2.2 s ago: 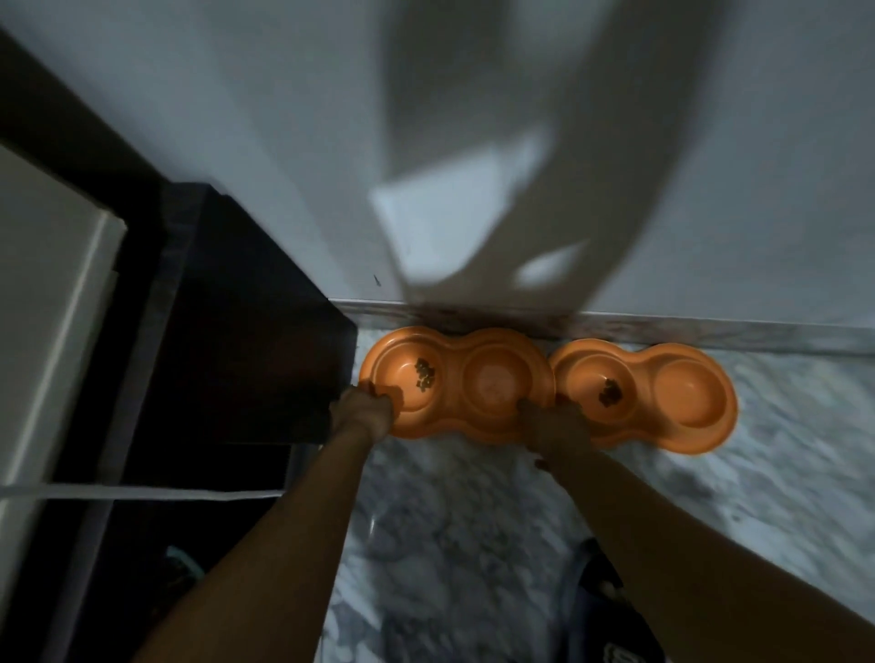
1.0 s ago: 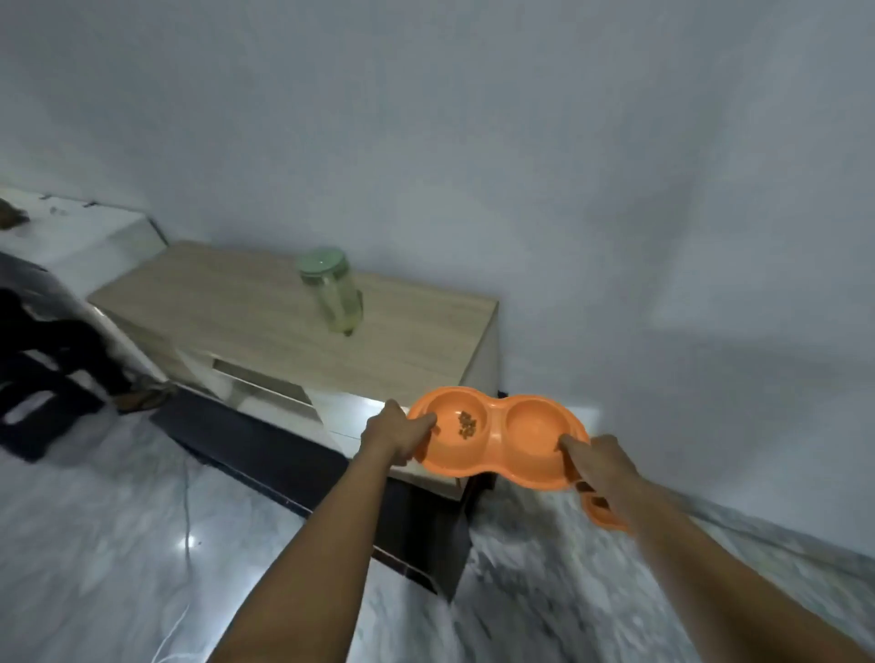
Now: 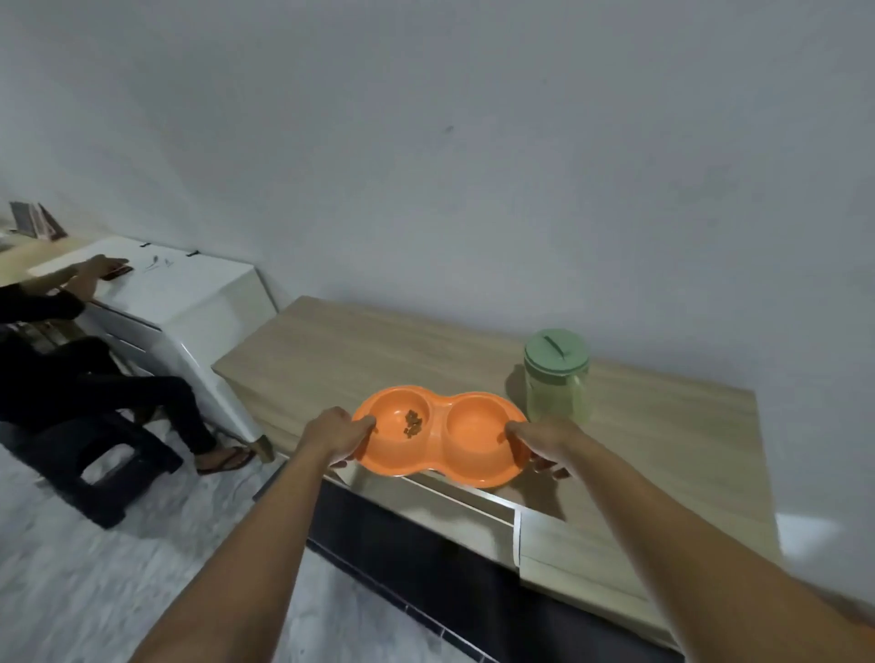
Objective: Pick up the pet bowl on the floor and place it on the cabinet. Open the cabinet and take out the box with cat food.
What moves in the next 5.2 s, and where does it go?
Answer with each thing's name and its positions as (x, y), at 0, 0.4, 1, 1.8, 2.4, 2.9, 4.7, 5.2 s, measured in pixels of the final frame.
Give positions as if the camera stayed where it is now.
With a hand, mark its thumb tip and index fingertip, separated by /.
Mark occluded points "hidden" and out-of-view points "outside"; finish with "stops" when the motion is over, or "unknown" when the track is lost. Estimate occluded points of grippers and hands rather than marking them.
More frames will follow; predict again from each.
orange double pet bowl: (440, 436) (431, 412) stops
wooden cabinet door: (588, 574) (588, 574) (588, 574) (588, 574) (634, 575) (634, 625) outside outside
left hand: (372, 417)/(353, 429) (379, 390)/(367, 402) (384, 390)/(371, 394) (486, 531)/(492, 526) (533, 545)/(524, 517) (546, 607)/(527, 611) (586, 561)/(568, 538) unknown
right hand: (504, 429)/(521, 447) (474, 411)/(493, 427) (474, 418)/(498, 428) (536, 601)/(556, 575) (552, 576)/(593, 552) outside/(573, 638) (655, 637)/(670, 627) unknown

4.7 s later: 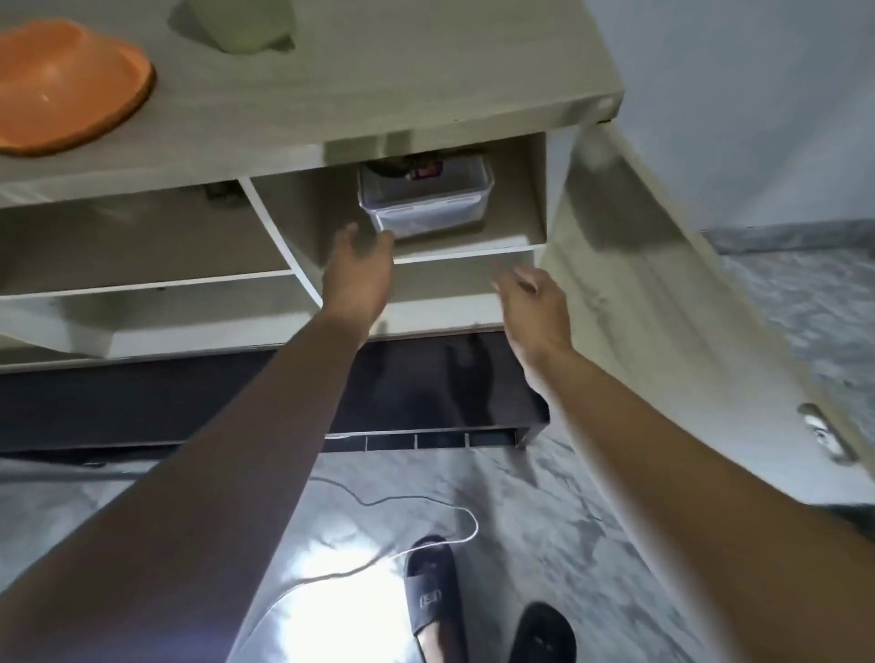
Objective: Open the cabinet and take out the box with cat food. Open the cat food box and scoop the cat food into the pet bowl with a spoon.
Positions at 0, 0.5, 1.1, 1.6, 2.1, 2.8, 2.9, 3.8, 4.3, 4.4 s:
clear plastic cat food box: (425, 200) (429, 219) (434, 243) (336, 207) outside outside outside outside stops
clear lid with blue seal: (425, 178) (428, 195) (431, 214) (316, 152) outside outside outside outside stops
metal spoon: (410, 167) (415, 185) (420, 207) (284, 115) outside outside outside outside outside outside

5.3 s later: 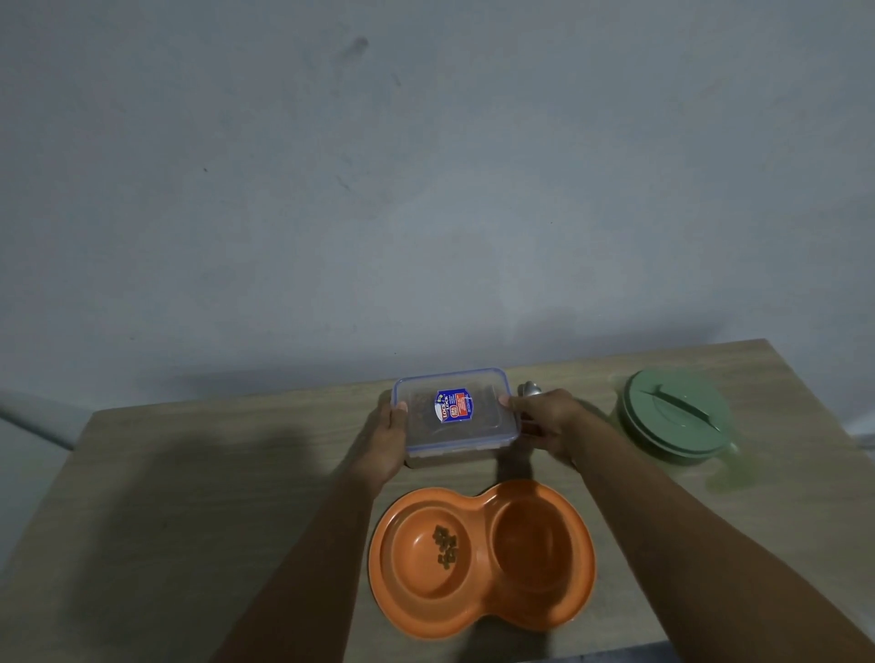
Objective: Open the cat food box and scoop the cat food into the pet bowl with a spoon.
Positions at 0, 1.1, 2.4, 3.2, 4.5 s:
left hand: (403, 394)/(406, 390) (410, 401)/(413, 403) (463, 393)/(428, 397) (435, 414)/(407, 401) (430, 413)/(395, 395)
right hand: (501, 403)/(510, 410) (502, 402)/(519, 397) (498, 403)/(509, 402) (504, 397)/(517, 411) (482, 423)/(505, 445)

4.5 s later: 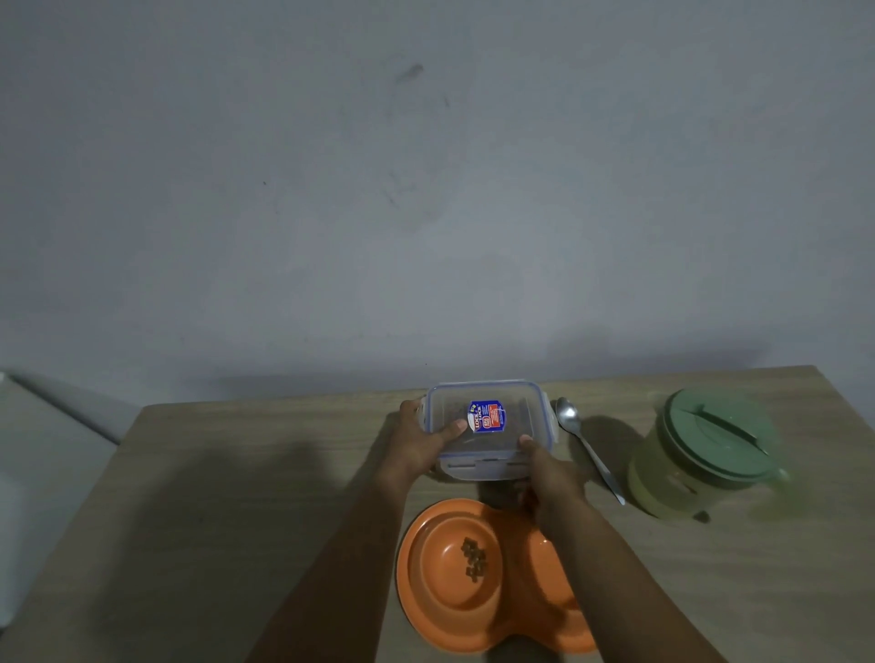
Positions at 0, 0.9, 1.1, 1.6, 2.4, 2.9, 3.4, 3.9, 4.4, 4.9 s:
clear plastic cat food box: (487, 433) (487, 433) (487, 433) (487, 433) (487, 433) (483, 441) (452, 466) (458, 473) (478, 474) (475, 479)
clear lid with blue seal: (487, 418) (375, 409) (342, 448) (328, 482) (324, 492) stops
metal spoon: (588, 448) (588, 448) (588, 448) (588, 448) (576, 425) (540, 405) (531, 461) (528, 493) (544, 477) (526, 475)
left hand: (463, 422)/(427, 403) (350, 423)/(321, 421) (276, 480)/(287, 441) (281, 504)/(287, 476) (437, 414)/(438, 409) (424, 410)/(428, 390) (386, 447)/(396, 413) (393, 455)/(399, 422) (414, 445)/(415, 418) (410, 448)/(416, 424)
right hand: (514, 435)/(537, 459) (454, 404)/(460, 403) (413, 457)/(412, 426) (385, 450)/(400, 457) (594, 454)/(590, 440) (565, 396)/(555, 385) (548, 421)/(546, 413) (561, 433)/(551, 446) (567, 422)/(556, 434) (557, 416)/(548, 429)

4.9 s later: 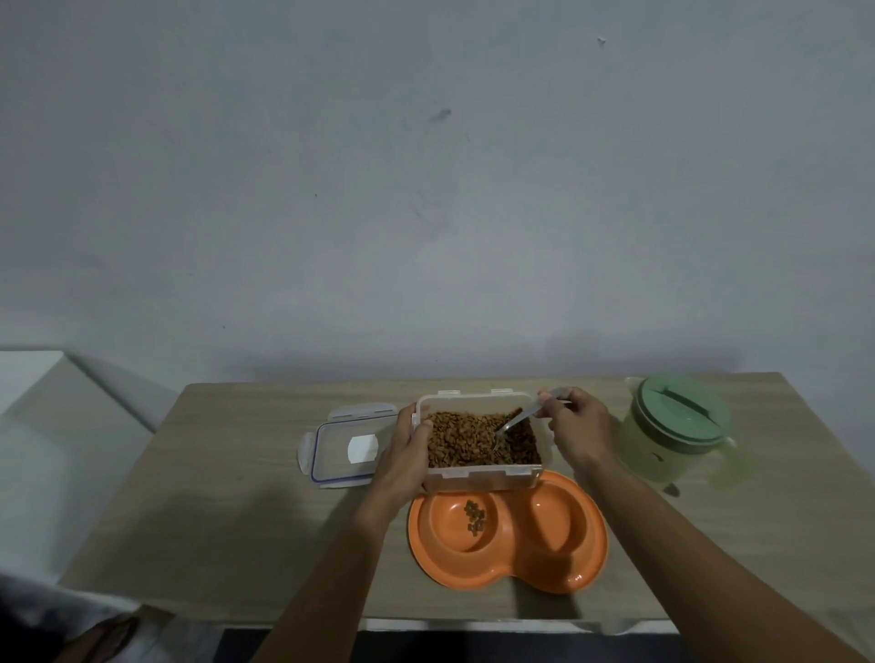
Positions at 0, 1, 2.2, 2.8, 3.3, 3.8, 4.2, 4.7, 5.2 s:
clear plastic cat food box: (479, 440) (399, 435) (483, 449) (464, 443) (409, 432) (439, 435) (474, 439) (479, 456) (446, 441)
metal spoon: (520, 417) (498, 481) (501, 418) (501, 414) (499, 488) (510, 412) (494, 433) (508, 440) (519, 430)
left hand: (426, 412)/(431, 395) (351, 426)/(351, 415) (429, 421)/(432, 402) (406, 421)/(410, 409) (358, 418)/(356, 414) (385, 428)/(384, 411) (424, 416)/(421, 402) (425, 427)/(429, 416) (392, 421)/(389, 413)
right hand: (548, 391)/(540, 400) (511, 455)/(507, 460) (536, 400)/(524, 412) (552, 383)/(541, 393) (516, 473)/(507, 475) (553, 388)/(545, 391) (527, 415)/(518, 421) (554, 416)/(538, 427) (571, 400)/(558, 401)

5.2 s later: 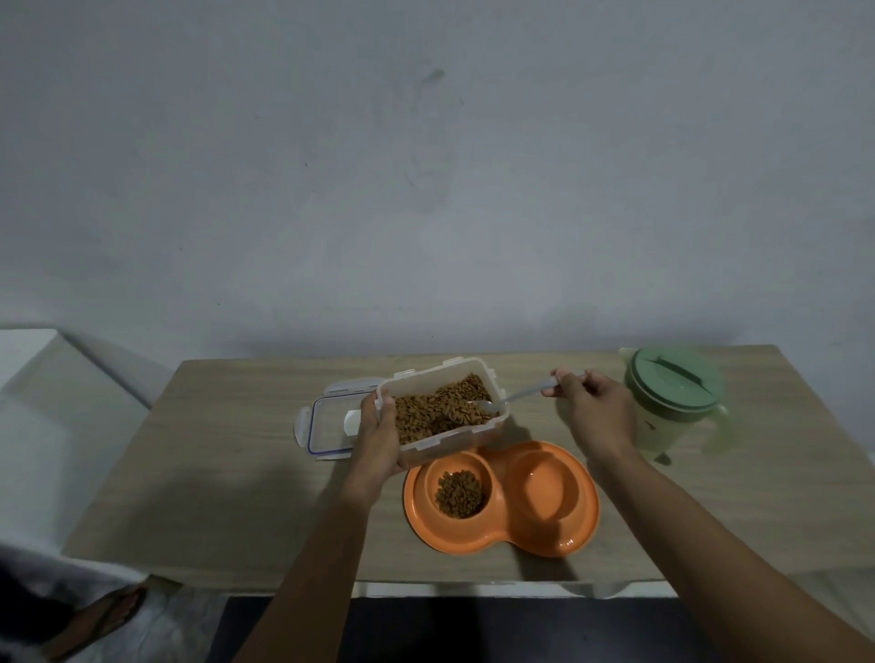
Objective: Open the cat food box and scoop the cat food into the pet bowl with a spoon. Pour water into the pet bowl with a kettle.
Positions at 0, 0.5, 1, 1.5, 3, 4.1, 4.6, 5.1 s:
clear plastic cat food box: (440, 411) (414, 400) (451, 385) (487, 379) (494, 394) stops
metal spoon: (511, 396) (490, 462) (556, 376) (552, 377) (596, 409) stops
green lidded pitcher: (669, 401) (669, 401) (669, 401) (669, 401) (653, 401) (622, 433) (608, 446) (603, 443)
left hand: (386, 392)/(384, 385) (363, 388)/(359, 382) (398, 364)/(401, 365) (438, 362)/(438, 380) (425, 466)/(398, 470) (424, 474)/(426, 496) stops
right hand: (565, 368)/(552, 370) (503, 455)/(495, 452) (578, 394)/(577, 389) (556, 414)/(557, 396) (705, 367)/(694, 387) (597, 396)/(663, 399) (575, 420)/(632, 416) (565, 418)/(618, 413)

